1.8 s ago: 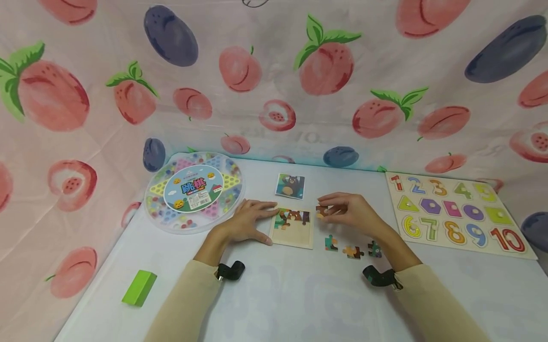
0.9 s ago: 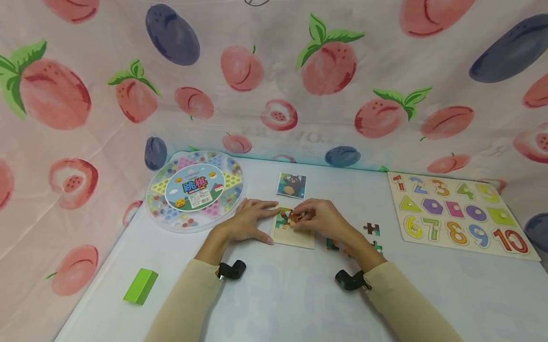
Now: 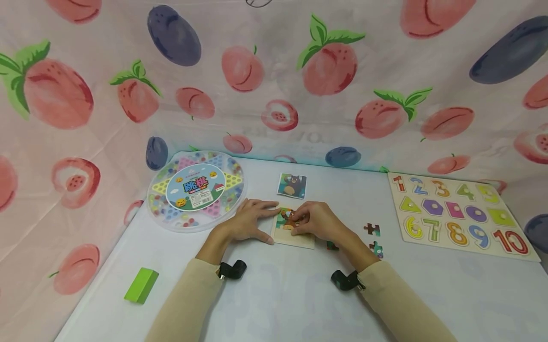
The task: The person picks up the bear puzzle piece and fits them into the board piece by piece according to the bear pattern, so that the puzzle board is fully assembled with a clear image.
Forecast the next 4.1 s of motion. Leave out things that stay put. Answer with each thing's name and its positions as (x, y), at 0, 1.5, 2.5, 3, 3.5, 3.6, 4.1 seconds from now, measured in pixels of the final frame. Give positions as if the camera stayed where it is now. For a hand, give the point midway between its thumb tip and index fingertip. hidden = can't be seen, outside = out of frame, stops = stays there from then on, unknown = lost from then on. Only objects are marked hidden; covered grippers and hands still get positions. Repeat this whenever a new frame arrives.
right hand: (292, 227) (293, 227) (365, 214) (373, 228) stops

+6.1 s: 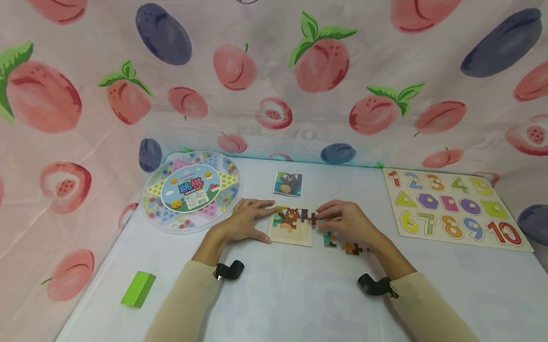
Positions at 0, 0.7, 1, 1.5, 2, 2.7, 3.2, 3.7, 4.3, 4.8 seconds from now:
dark brown and purple puzzle piece: (313, 219) (302, 221) stops
right hand: (317, 221) (302, 225) (303, 226) (304, 227) (303, 228) (303, 228) (298, 226) (296, 226) (299, 225) (324, 225)

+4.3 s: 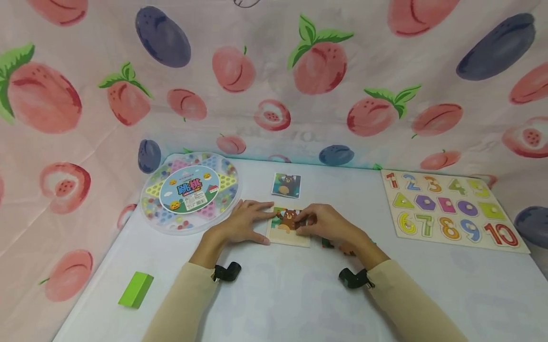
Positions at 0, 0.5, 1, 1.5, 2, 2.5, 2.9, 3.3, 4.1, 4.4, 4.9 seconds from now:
teal and orange corner puzzle piece: (327, 243) (327, 243) (327, 242) (328, 242) (327, 234) (306, 228) (289, 230) (280, 229) (275, 233) stops
right hand: (297, 226) (322, 227) (328, 243) (326, 244) (327, 235) (308, 231) (289, 232) (281, 231) (276, 235) stops

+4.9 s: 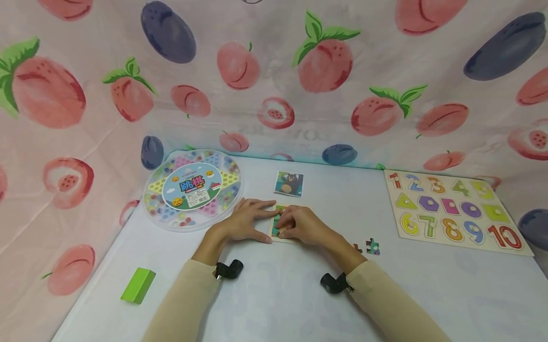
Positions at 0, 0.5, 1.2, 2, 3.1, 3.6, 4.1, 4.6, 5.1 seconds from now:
orange and brown bear-belly puzzle piece: (358, 248) (358, 248) (358, 248) (358, 248) (351, 248) (350, 236) (330, 237) (306, 230) (288, 229)
right hand: (278, 232) (279, 232) (311, 221) (354, 243) (354, 250) (353, 240) (334, 240) (310, 233) (293, 230)

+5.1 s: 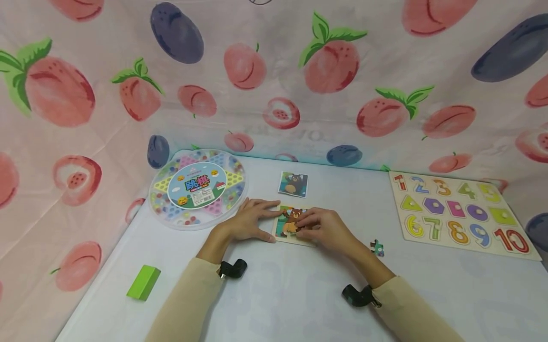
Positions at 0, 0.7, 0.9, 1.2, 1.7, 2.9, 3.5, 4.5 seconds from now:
right hand: (297, 230) (294, 236) (294, 236) (295, 237) (296, 234) (336, 223) (371, 230) (373, 245)

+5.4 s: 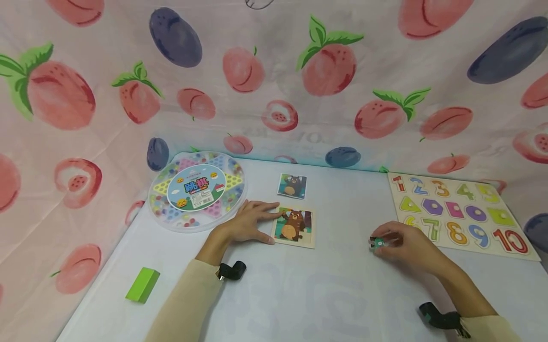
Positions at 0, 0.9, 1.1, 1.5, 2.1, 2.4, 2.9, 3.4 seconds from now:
green and purple corner puzzle piece: (376, 243) (336, 228) (326, 233) (316, 237) (306, 237) (305, 236) (305, 236) hidden
right hand: (372, 243) (333, 231) (324, 234) (313, 239) (304, 238) stops

